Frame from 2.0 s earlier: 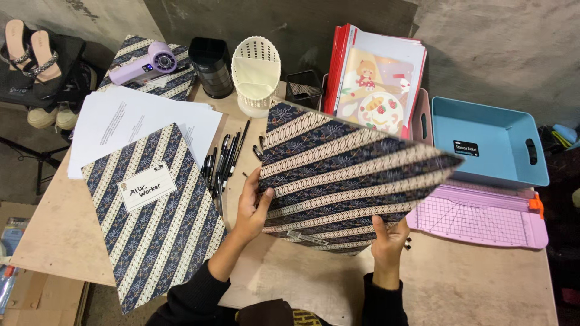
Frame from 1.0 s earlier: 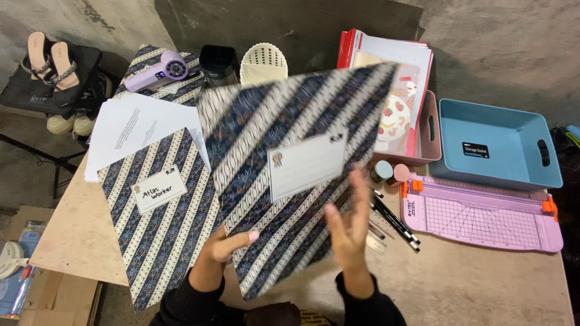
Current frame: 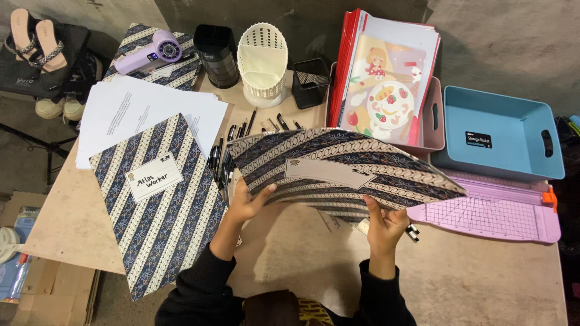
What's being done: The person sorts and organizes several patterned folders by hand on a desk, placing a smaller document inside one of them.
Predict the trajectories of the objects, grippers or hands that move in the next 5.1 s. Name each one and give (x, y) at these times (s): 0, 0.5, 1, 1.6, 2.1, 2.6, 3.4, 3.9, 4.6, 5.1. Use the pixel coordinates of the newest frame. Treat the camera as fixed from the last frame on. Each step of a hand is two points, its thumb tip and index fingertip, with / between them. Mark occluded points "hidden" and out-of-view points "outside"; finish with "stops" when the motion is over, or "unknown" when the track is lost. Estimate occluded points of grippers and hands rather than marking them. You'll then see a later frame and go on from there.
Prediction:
striped batik folder with blank label: (328, 179) (333, 188) (332, 199) (332, 204) (348, 195) (330, 201) (321, 197) (298, 185) (278, 179) (296, 167)
left hand: (274, 186)/(273, 173) (275, 196)/(274, 181) (274, 204)/(275, 191) (274, 199)/(278, 185) (271, 196)/(272, 183) (272, 191)/(273, 179) (260, 154)/(262, 136) (248, 150)/(250, 137) (229, 147)/(228, 137) (232, 164)/(227, 133)
right hand: (367, 200)/(382, 190) (373, 210)/(386, 201) (369, 215)/(384, 202) (370, 236)/(369, 226) (259, 195)/(247, 183) (380, 162)/(381, 159) (423, 135)/(428, 116) (359, 164)/(356, 157) (336, 232)/(336, 222) (346, 193)/(348, 179)

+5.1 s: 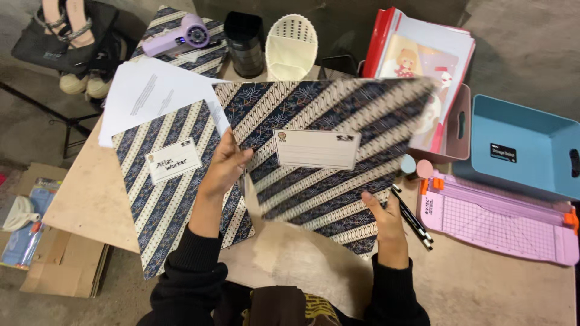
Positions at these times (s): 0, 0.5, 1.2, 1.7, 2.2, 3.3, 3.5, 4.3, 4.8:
striped batik folder with blank label: (317, 165) (310, 148) (306, 161) (309, 149) (310, 173) stops
left hand: (254, 155)/(252, 124) (252, 170)/(248, 152) (249, 173)/(246, 160) (251, 166)/(240, 152) (263, 179)/(260, 168) (265, 177)/(265, 176) (266, 176)/(265, 177) (269, 176)/(266, 175) (263, 173)/(267, 174)
right hand: (364, 195)/(367, 181) (333, 188)/(338, 178) (336, 194)/(337, 192) (341, 187)/(347, 181) (345, 193)/(366, 175) (325, 195)/(344, 172) (321, 194)/(345, 169) (328, 206)/(345, 179) (276, 217)/(290, 182)

